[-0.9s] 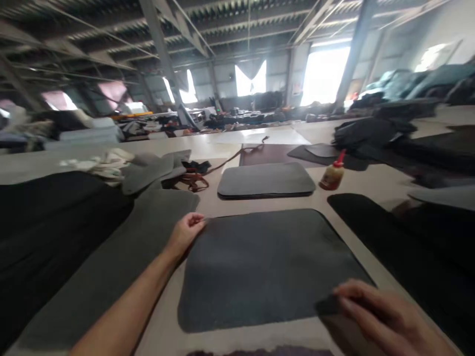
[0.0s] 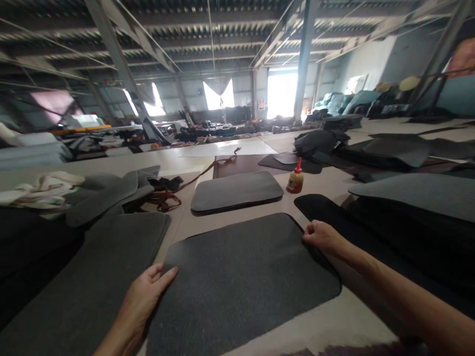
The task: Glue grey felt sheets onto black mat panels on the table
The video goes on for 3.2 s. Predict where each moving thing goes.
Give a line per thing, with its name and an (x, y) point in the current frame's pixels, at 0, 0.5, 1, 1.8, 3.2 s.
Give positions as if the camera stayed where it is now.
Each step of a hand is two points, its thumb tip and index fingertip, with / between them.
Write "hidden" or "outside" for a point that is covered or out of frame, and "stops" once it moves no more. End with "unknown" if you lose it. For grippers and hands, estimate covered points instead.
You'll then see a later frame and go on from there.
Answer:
grey felt sheet on black backing: (241, 277) (239, 275) (241, 275) (244, 271) (255, 273)
left hand: (180, 268)/(176, 265) (179, 268)/(175, 262) (178, 268)/(175, 264) (179, 266)/(177, 265) (182, 249)/(182, 261)
right hand: (306, 239)/(307, 242) (303, 236)/(308, 240) (303, 233)/(306, 236) (292, 224)/(301, 229) (296, 223)/(297, 230)

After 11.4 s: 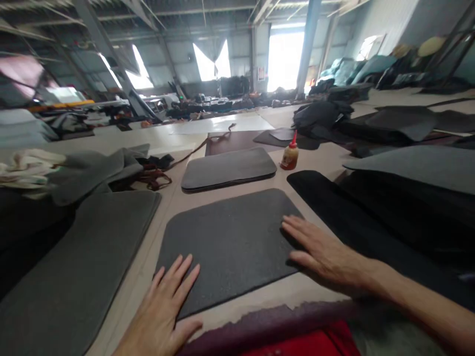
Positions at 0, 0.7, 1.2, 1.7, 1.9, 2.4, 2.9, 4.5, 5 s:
grey felt sheet on black backing: (230, 242) (218, 188) (209, 152) (225, 162) (227, 163) (228, 163) (233, 167) stops
speckled grey felt sheet: (419, 166) (419, 166) (419, 166) (419, 166) (419, 166) (419, 166) (419, 166) (454, 168) (239, 251)

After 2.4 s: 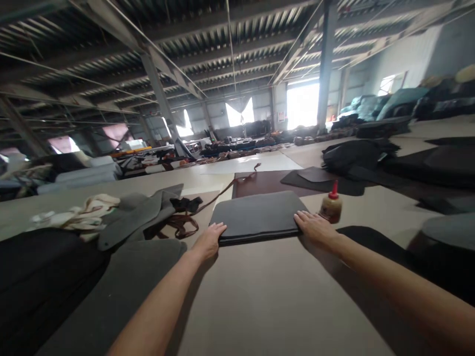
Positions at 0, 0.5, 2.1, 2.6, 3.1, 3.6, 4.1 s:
speckled grey felt sheet: (453, 230) (453, 230) (463, 272) (275, 355) outside outside (243, 352)
left hand: (213, 240)/(226, 227) (219, 241)/(229, 225) (349, 211)/(318, 184) unknown
right hand: (306, 225)/(293, 219) outside unknown

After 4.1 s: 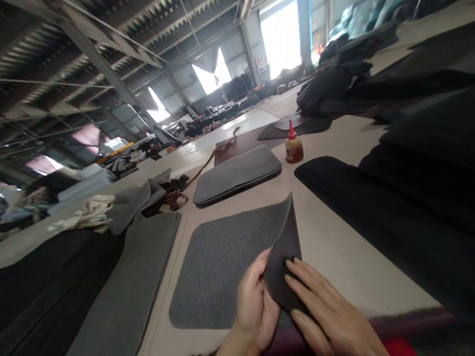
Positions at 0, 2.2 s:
black mat panel: (284, 252) (319, 280)
left hand: (270, 258)/(277, 250) (270, 257)/(273, 268)
right hand: (300, 306)/(285, 280) (322, 282)/(321, 254)

